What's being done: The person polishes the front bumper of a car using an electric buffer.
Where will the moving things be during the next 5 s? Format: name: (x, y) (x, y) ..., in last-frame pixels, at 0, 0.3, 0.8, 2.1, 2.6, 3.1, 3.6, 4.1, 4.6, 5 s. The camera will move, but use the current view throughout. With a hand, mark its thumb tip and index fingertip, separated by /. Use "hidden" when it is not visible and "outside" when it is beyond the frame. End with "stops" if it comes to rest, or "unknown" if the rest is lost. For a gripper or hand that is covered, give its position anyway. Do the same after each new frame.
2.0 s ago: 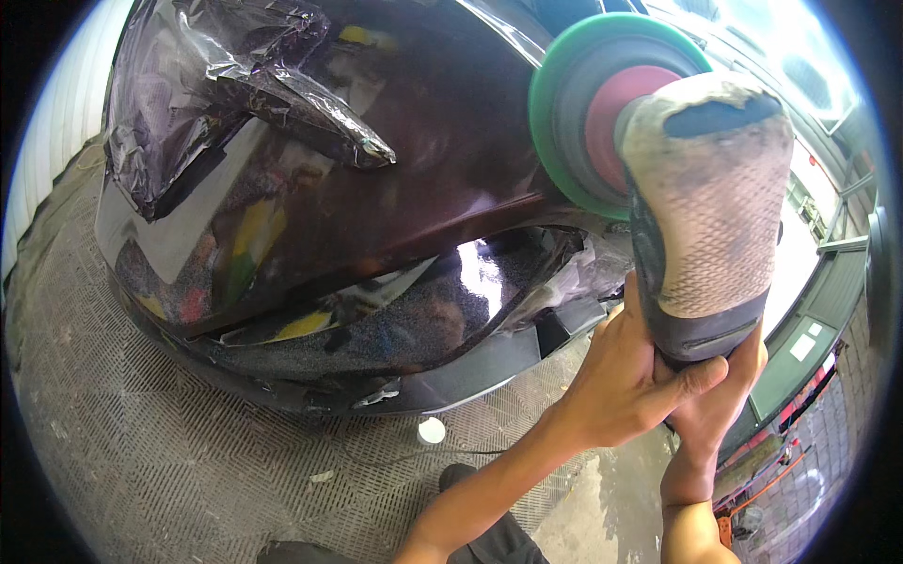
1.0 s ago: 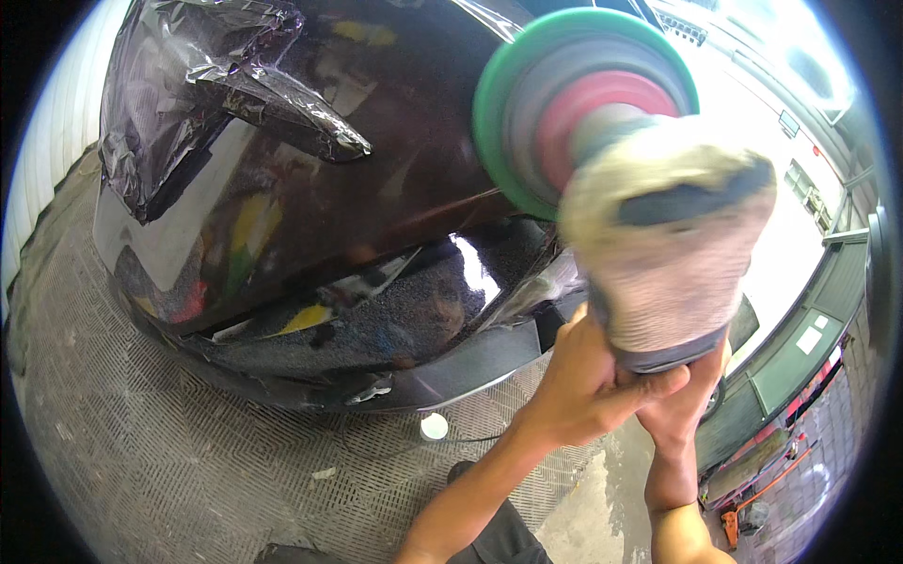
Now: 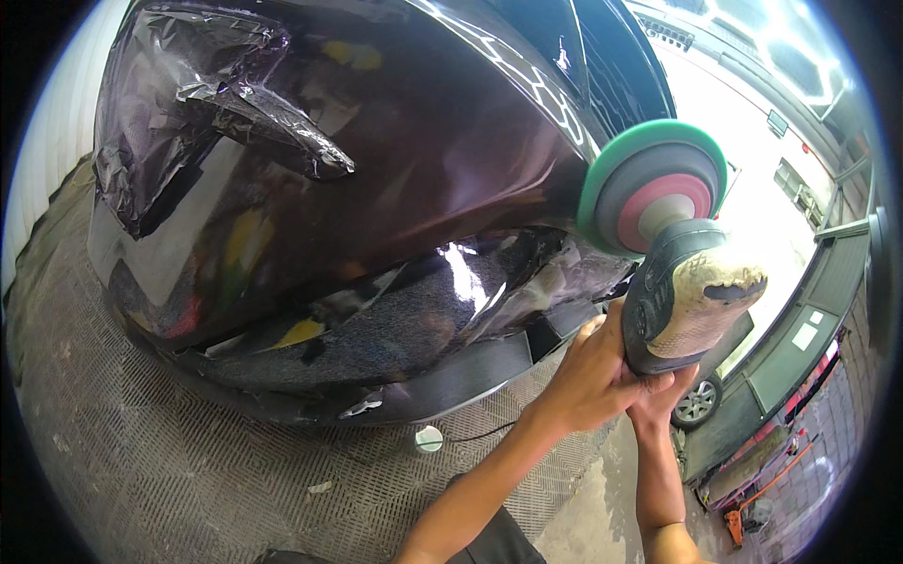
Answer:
electric buffer with green pad: (674, 261) (665, 256) (629, 241) (660, 264) (682, 263) (674, 257) (618, 271) (656, 291) (666, 284) (659, 263)
left hand: (672, 380)/(638, 299) (654, 368)/(629, 289) (622, 372)/(599, 280) (651, 359)/(641, 297) (669, 349)/(646, 288) (641, 373)/(632, 291) (620, 372)/(615, 296) (640, 352)/(630, 291) (657, 353)/(632, 307) (653, 365)/(624, 304)
right hand: (608, 359)/(674, 319) (600, 347)/(656, 309) (591, 326)/(654, 280) (603, 361)/(658, 304) (625, 335)/(652, 306) (604, 352)/(644, 306) (578, 337)/(657, 283) (599, 350)/(629, 312) (616, 340)/(633, 319) (605, 352)/(638, 313)

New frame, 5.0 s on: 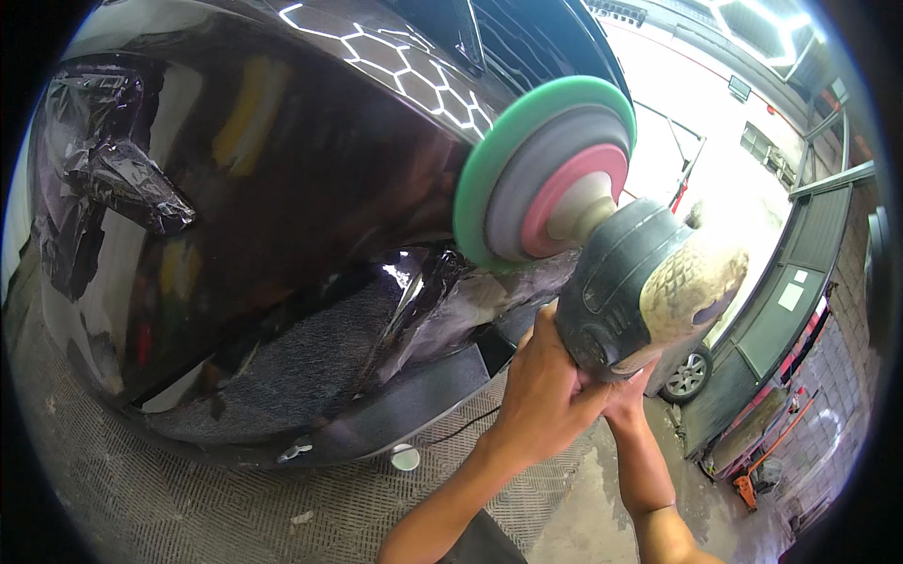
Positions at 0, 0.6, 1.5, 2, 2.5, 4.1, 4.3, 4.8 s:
electric buffer with green pad: (621, 254) (636, 248) (618, 245) (621, 280) (577, 274) (270, 294) (296, 295) (468, 302)
left hand: (624, 376)/(582, 308) (643, 383)/(592, 319) (660, 423)/(606, 346) (616, 381)/(576, 321) (602, 384)/(573, 321) outside/(91, 347) (225, 554)/(136, 368) (441, 470)/(376, 397)
right hand: (567, 363)/(603, 313) (573, 368)/(628, 313) (571, 403)/(677, 327) (562, 361)/(610, 325) (532, 364)/(603, 299) outside/(279, 358) (314, 553)/(327, 360) (502, 395)/(485, 347)

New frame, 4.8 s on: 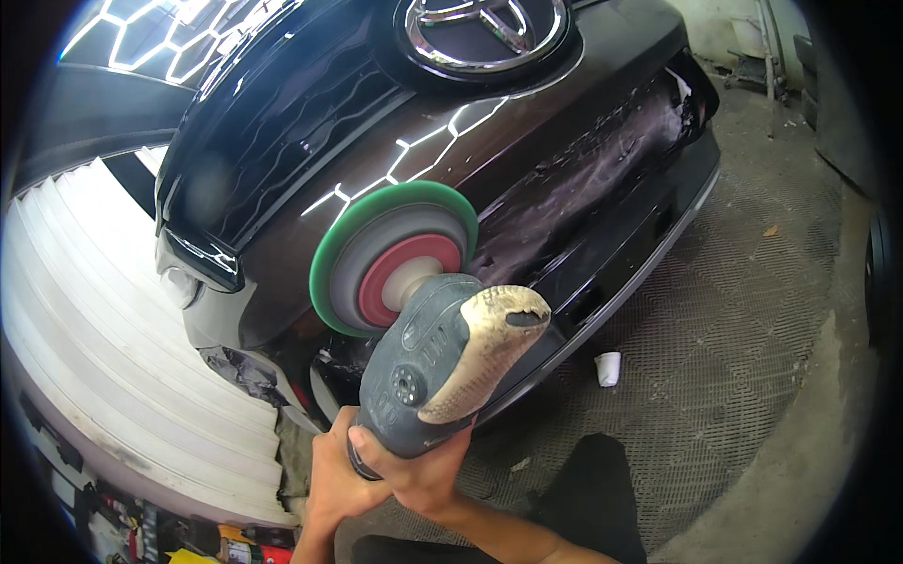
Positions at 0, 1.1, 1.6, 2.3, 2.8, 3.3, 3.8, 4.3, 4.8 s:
electric buffer with green pad: (426, 327) (368, 369) (526, 256) (471, 314) (455, 321) (471, 315) (530, 272) (419, 373) (578, 238)
left hand: (406, 465)/(373, 421) (393, 484)/(359, 443) (507, 412)/(466, 372) (412, 450)/(375, 403) (410, 452)/(372, 409) (449, 443)/(406, 406) (487, 417)/(441, 372) (407, 477)/(372, 442) (519, 390)/(472, 340)
right hand: (349, 440)/(429, 373) (340, 479)/(392, 410) (455, 371)/(528, 308) (380, 429)/(413, 366) (376, 430)/(411, 367) (409, 410)/(461, 347) (456, 368)/(500, 309) (363, 468)/(394, 405) (518, 313)/(528, 280)

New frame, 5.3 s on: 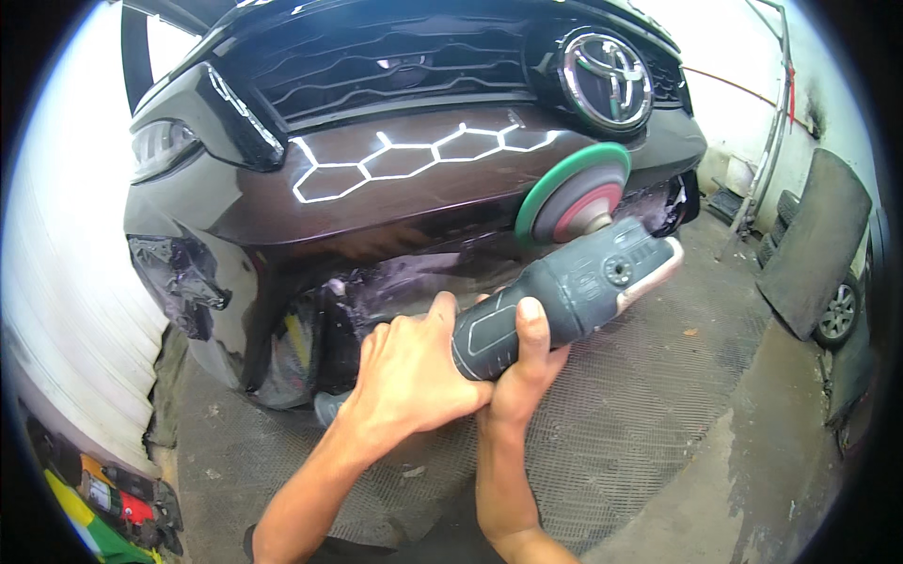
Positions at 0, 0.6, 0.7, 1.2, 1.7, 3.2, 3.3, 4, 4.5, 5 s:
electric buffer with green pad: (581, 271) (524, 303) (491, 320) (444, 330) (577, 304) (475, 329) (543, 305) (591, 296) (624, 256) (504, 233)
left hand: (483, 378)/(447, 329) (420, 418)/(382, 366) (400, 432)/(362, 380) (438, 451)/(406, 401) (526, 421)/(494, 376) (545, 426)/(516, 388) (554, 424)/(523, 375) (567, 410)/(540, 370) (568, 399)/(539, 329) (502, 393)/(451, 339)
right hand: (527, 303)/(546, 277) (421, 361)/(463, 312) (384, 387)/(431, 331) (394, 431)/(462, 364) (505, 375)/(550, 330) (468, 426)/(529, 349) (493, 409)/(547, 342) (530, 375)/(586, 323) (573, 318)/(643, 273) (478, 350)/(568, 300)

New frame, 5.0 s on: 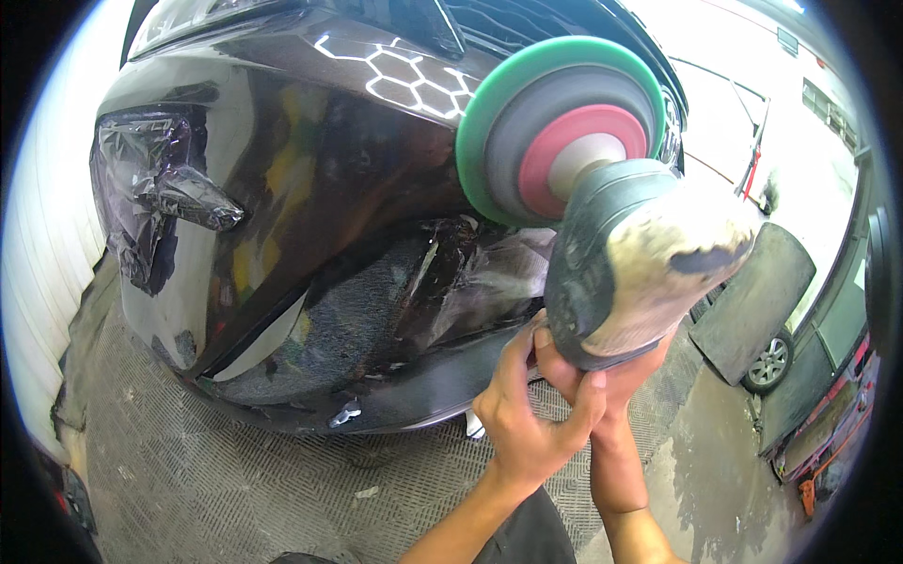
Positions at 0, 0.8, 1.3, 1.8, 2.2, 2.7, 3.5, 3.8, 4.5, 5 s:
electric buffer with green pad: (614, 219) (641, 232) (648, 236) (613, 206) (617, 224) (664, 269) (381, 338) (515, 311) (617, 288) (485, 320)
left hand: (602, 372)/(538, 319) (625, 366)/(568, 319) (635, 369)/(576, 317) (624, 366)/(561, 308) (621, 367)/(565, 313) (589, 392)/(569, 320) (387, 524)/(299, 446) (475, 466)/(408, 399) (530, 424)/(515, 349) (533, 510)/(454, 444)
right hand: (551, 336)/(646, 289) (563, 332)/(666, 293) (588, 336)/(674, 285) (554, 344)/(667, 274) (564, 337)/(661, 274) (632, 302)/(632, 284) (363, 488)/(382, 395) (509, 393)/(512, 335) (615, 322)/(584, 306) (519, 470)/(533, 380)

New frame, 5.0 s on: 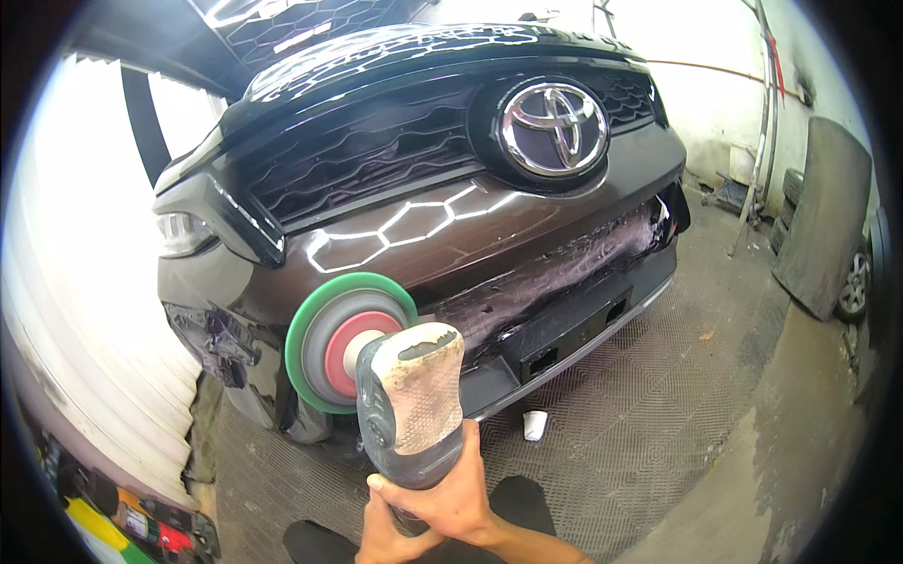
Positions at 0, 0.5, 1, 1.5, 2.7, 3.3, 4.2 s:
electric buffer with green pad: (392, 388) (372, 378) (584, 276) (537, 282) (212, 525) (224, 507) (255, 510)
small white cup: (535, 424) (535, 424) (535, 424) (535, 424) (531, 433) (540, 444) (466, 435)
left hand: (443, 516)/(396, 463) (415, 497)/(442, 446) (648, 375)/(614, 336) (618, 378)/(580, 322) outside/(250, 535) (248, 548)/(255, 523) (275, 523)/(291, 508)
right hand: (370, 483)/(438, 425) outside/(506, 491) (685, 518)/(699, 444) (671, 518)/(675, 445) (532, 437)/(540, 423) (532, 461)/(544, 452) (508, 225)/(494, 212)

